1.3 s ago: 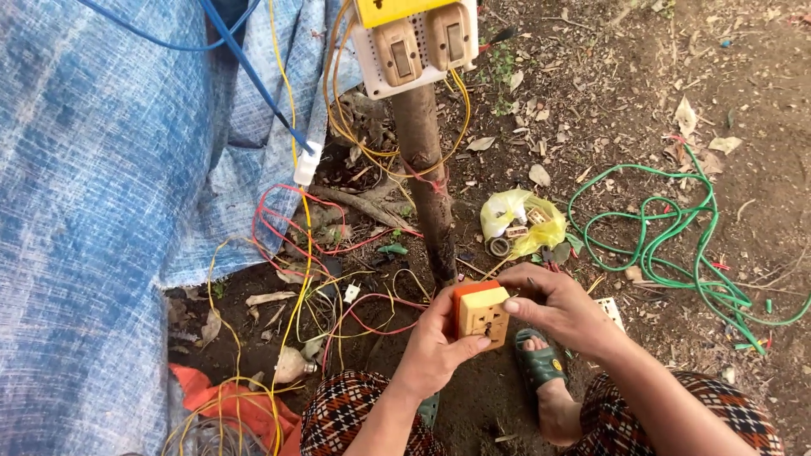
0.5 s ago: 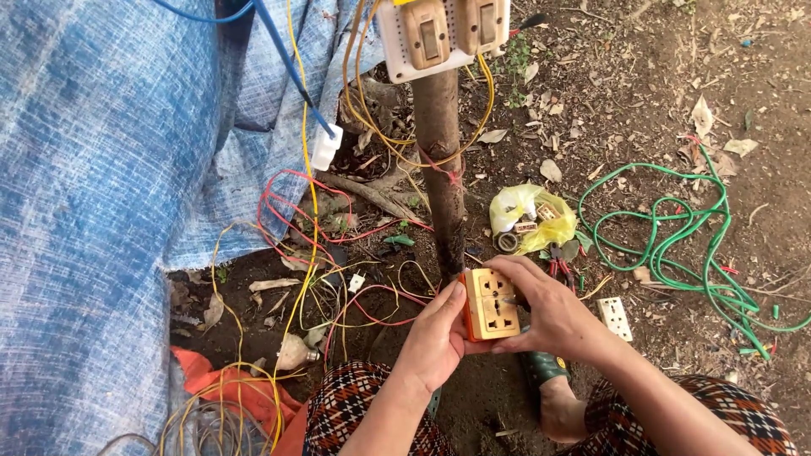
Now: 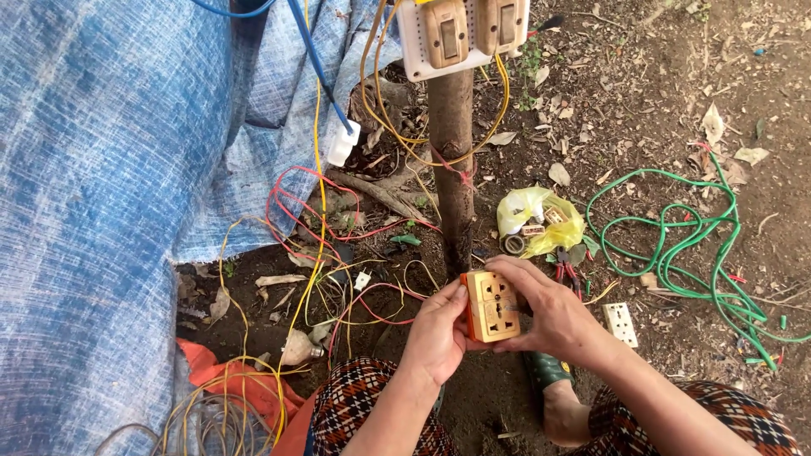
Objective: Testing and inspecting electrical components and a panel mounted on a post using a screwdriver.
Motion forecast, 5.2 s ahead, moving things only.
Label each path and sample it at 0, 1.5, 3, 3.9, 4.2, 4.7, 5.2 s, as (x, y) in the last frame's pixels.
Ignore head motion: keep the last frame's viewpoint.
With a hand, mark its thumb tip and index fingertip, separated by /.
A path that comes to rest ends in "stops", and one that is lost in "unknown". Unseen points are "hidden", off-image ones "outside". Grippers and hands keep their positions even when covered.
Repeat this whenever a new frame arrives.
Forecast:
cream socket box with orange base: (490, 307) (498, 307) (495, 297) (476, 308) (483, 313) (469, 298) (469, 293)
black-handled screwdriver: hidden hidden hidden (521, 289) (551, 281) (617, 267) (578, 262)
left hand: (464, 290)/(480, 279) (469, 282)/(493, 283) (498, 323)/(492, 272) (478, 323)/(479, 281) (484, 327)/(491, 278) (482, 310)/(473, 277) (482, 304)/(470, 274)
right hand: (492, 353)/(489, 263) (500, 352)/(496, 264) (526, 297)/(513, 255) (488, 301)/(502, 301) (517, 288)/(505, 285) (647, 220)/(600, 215) (579, 256)/(596, 202)

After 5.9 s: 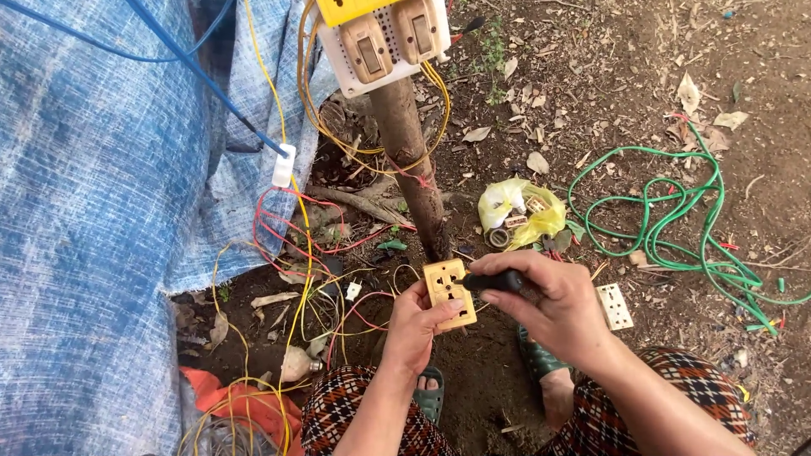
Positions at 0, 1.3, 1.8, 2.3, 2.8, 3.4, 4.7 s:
black-handled screwdriver: (492, 281) (480, 286) (477, 285) (479, 282) (478, 280) (474, 287) (475, 288)

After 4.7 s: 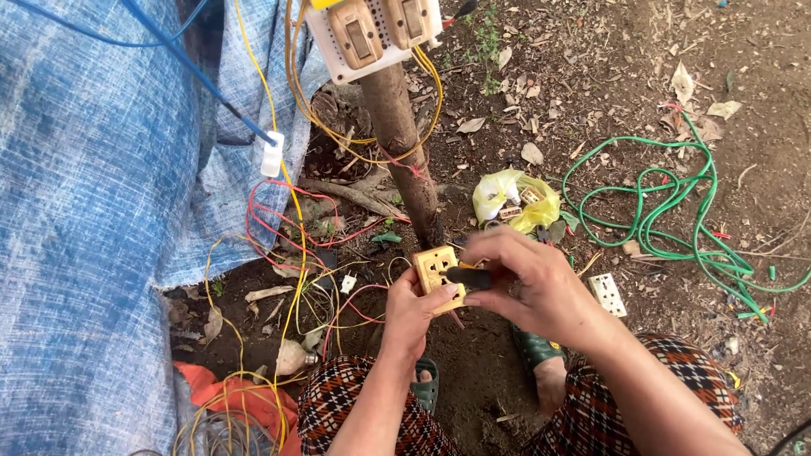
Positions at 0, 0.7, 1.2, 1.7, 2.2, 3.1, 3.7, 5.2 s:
cream socket box with orange base: (438, 279) (438, 279) (435, 275) (391, 255) (391, 254) (392, 256) stops
black-handled screwdriver: (469, 276) (468, 277) (474, 275) (439, 271) (433, 280) stops
left hand: (455, 287)/(436, 266) (456, 286)/(435, 266) (455, 286)/(431, 263) (412, 275)/(391, 255) (409, 275)/(387, 254) (406, 276)/(385, 258) (412, 276)/(385, 255) (419, 277)/(396, 253)
right hand: (472, 294)/(464, 268) (468, 292)/(457, 274) (471, 294)/(465, 275) (483, 289)/(457, 270) (450, 301)/(439, 273) (448, 300)/(432, 275) (448, 293)/(430, 270) (454, 294)/(442, 274)

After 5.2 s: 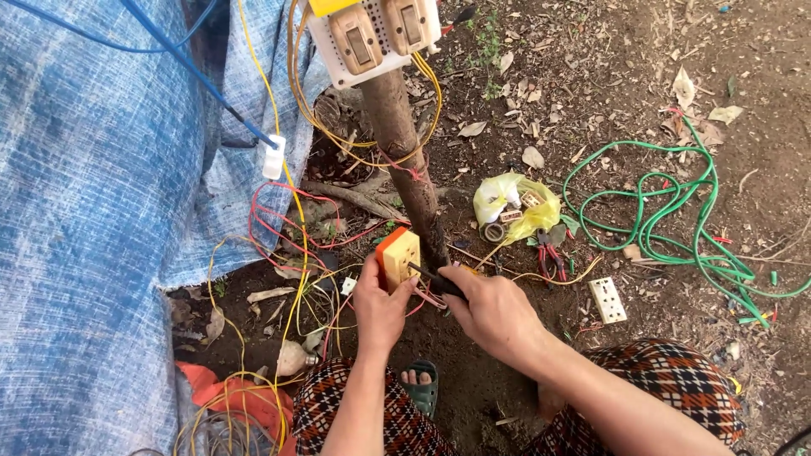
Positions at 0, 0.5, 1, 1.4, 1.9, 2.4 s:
cream socket box with orange base: (398, 258) (395, 261) (392, 261) (394, 257) (387, 258) (373, 253)
left hand: (419, 279)/(397, 255) (411, 282)/(386, 255) (408, 280)/(385, 257) (415, 279)/(391, 251) (406, 280)/(382, 252) (393, 268)/(371, 246)
right hand: (453, 296)/(442, 276) (441, 296)/(432, 274) (433, 291)/(424, 277) (432, 300)/(420, 273) (431, 290)/(415, 274) (441, 295)/(426, 257)

